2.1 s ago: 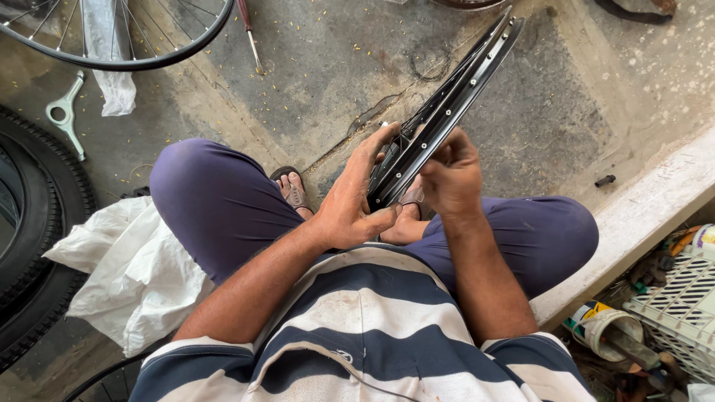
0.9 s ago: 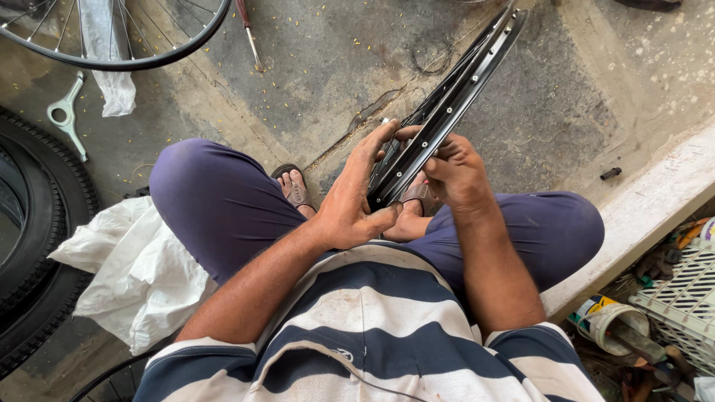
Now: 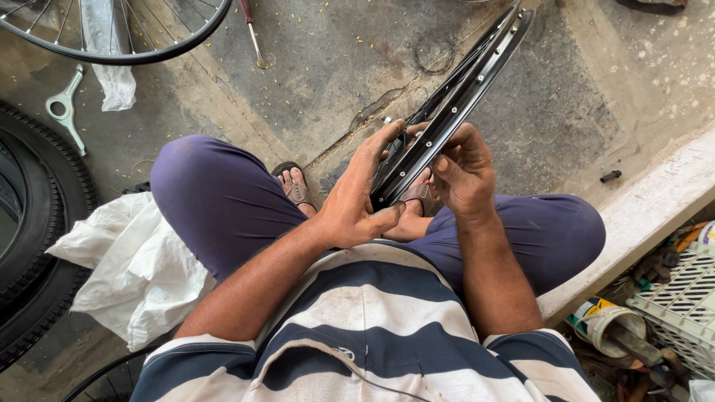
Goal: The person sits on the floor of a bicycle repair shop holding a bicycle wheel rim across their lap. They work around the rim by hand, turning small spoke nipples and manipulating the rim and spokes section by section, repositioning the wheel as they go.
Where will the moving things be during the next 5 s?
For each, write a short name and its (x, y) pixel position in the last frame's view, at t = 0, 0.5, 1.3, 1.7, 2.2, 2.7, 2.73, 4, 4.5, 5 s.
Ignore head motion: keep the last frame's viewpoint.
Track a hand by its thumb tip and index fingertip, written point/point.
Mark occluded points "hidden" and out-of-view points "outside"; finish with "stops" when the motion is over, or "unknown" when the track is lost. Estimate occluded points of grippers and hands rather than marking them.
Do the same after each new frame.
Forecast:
small metal spoke key: hidden (451, 127) hidden hidden hidden (446, 146) (445, 146) hidden hidden hidden
left hand: (392, 209)/(391, 124) (413, 168)/(428, 69) (402, 204)/(398, 114) (391, 204)/(389, 116) (392, 205)/(388, 118) (396, 208)/(391, 122) (395, 208)/(390, 122) (399, 211)/(397, 126) stops
right hand: (441, 158)/(443, 142) (450, 140)/(457, 128) (437, 129)/(446, 113) (461, 129)/(461, 114) (434, 145)/(445, 128) (422, 141)/(433, 120) (425, 144)/(437, 121) (431, 141)/(442, 118) (439, 149)/(450, 128) (437, 154)/(458, 122)

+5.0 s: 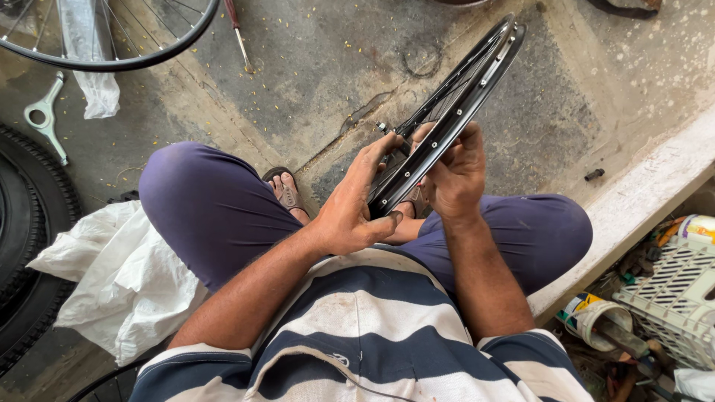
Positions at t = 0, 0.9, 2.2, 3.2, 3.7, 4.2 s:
left hand: (392, 218)/(391, 133) (392, 218)/(392, 134) (381, 217)/(375, 135) (382, 215)/(378, 133) (389, 215)/(380, 132) (391, 220)/(386, 137)
right hand: (428, 156)/(448, 125) (441, 162)/(449, 144) (389, 165)/(397, 140) (398, 162)/(407, 143) (410, 172)/(417, 144) (434, 172)/(440, 146)

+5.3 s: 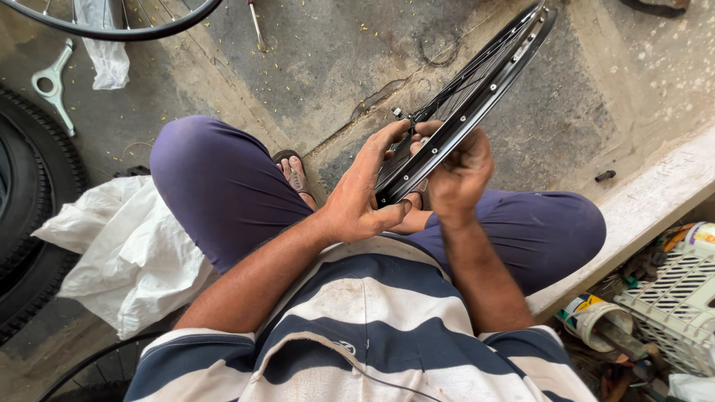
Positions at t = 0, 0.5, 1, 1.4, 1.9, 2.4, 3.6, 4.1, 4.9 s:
black spoked bicycle wheel: (451, 116) (452, 115) (451, 114) (453, 117) (454, 118) (454, 118) (451, 117) (438, 118) (426, 105)
small metal spoke key: hidden hidden hidden hidden hidden hidden hidden (439, 140) (406, 147)
left hand: (403, 206)/(399, 121) (400, 207)/(402, 123) (398, 208)/(400, 125) (411, 209)/(404, 128) (411, 209)/(399, 124) (411, 207)/(402, 125) (407, 209)/(395, 125) (436, 156)/(454, 62) (382, 190)/(382, 103)
right hand: (422, 146)/(441, 128) (454, 161)/(451, 136) (423, 171)/(435, 159) (429, 164)/(445, 145) (435, 166)/(422, 137) (435, 158)/(446, 139) (419, 158)/(434, 139) (449, 137)/(448, 125) (388, 150)/(395, 124)

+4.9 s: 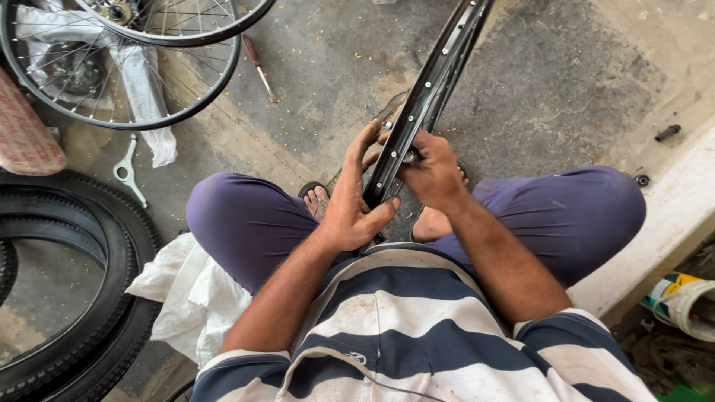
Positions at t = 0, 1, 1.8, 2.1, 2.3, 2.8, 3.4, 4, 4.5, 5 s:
black spoked bicycle wheel: (416, 114) (419, 115) (426, 113) (430, 110) (437, 112) (434, 112) (438, 113) (439, 116) (425, 120) (421, 118)
left hand: (390, 203)/(370, 123) (397, 205)/(373, 125) (409, 203)/(382, 123) (408, 204)/(384, 123) (408, 207)/(388, 125) (410, 206)/(389, 125) (412, 208)/(390, 126) (416, 210)/(395, 128) (433, 151)/(425, 67) (397, 202)/(376, 124)
right hand: (394, 163)/(393, 138) (401, 164)/(401, 135) (422, 160)/(428, 136) (427, 163)/(427, 135) (420, 162)/(422, 136) (430, 160)/(430, 137) (416, 160)/(420, 125) (439, 170)/(439, 155) (451, 145)/(454, 128) (428, 142)/(416, 138)

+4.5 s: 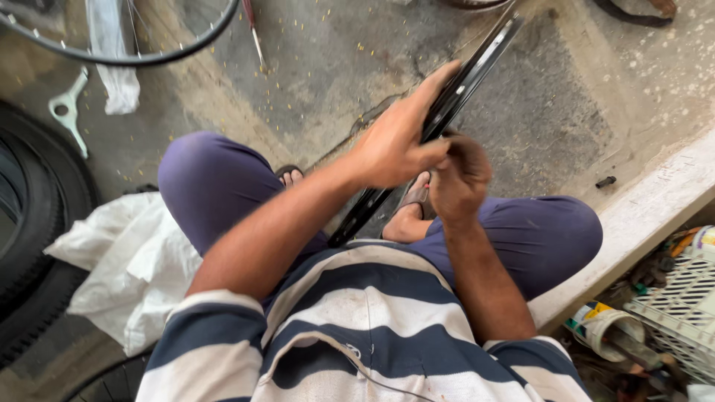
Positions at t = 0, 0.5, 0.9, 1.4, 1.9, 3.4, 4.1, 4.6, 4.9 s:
black spoked bicycle wheel: (430, 125) (425, 122) (428, 124) (429, 119) (438, 120) (446, 124) stops
left hand: (433, 157)/(439, 73) (388, 200)/(385, 118) (393, 201)/(379, 113) (398, 198)/(379, 110) (402, 201)/(388, 113) (406, 208)/(399, 121) stops
right hand: (444, 155)/(449, 139) (423, 147)/(412, 141) (393, 163)/(397, 135) (409, 166)/(415, 139) (421, 164)/(427, 141) (415, 171)/(412, 141) (415, 163)/(412, 145) (434, 174)/(439, 142) (432, 171)/(442, 139)

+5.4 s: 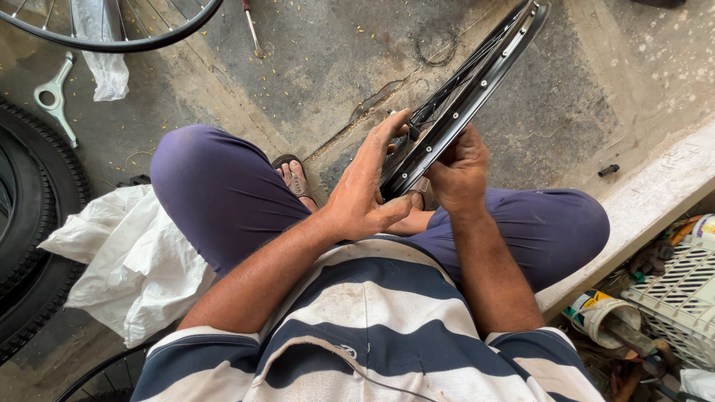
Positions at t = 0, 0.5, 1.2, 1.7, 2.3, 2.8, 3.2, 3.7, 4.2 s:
black spoked bicycle wheel: (449, 109) (447, 113) (432, 102) (425, 100) (415, 105) (424, 101) (433, 104) (441, 108) (439, 104)
small metal spoke key: hidden hidden (426, 131) (419, 128) (409, 124) (413, 140) hidden hidden hidden
left hand: (402, 201)/(400, 110) (407, 196)/(403, 107) (405, 178)/(408, 98) (406, 183)/(391, 95) (392, 174)/(370, 92) (403, 182)/(384, 95) (409, 184)/(384, 95) (412, 187)/(394, 97) (416, 187)/(395, 96)
right hand: (421, 158)/(433, 134) (419, 153)/(431, 138) (430, 133)/(434, 116) (433, 123)/(422, 114) (412, 136)/(419, 123) (419, 133)/(425, 121) (417, 145)/(429, 122) (415, 141)/(426, 117) (430, 146)/(440, 120)

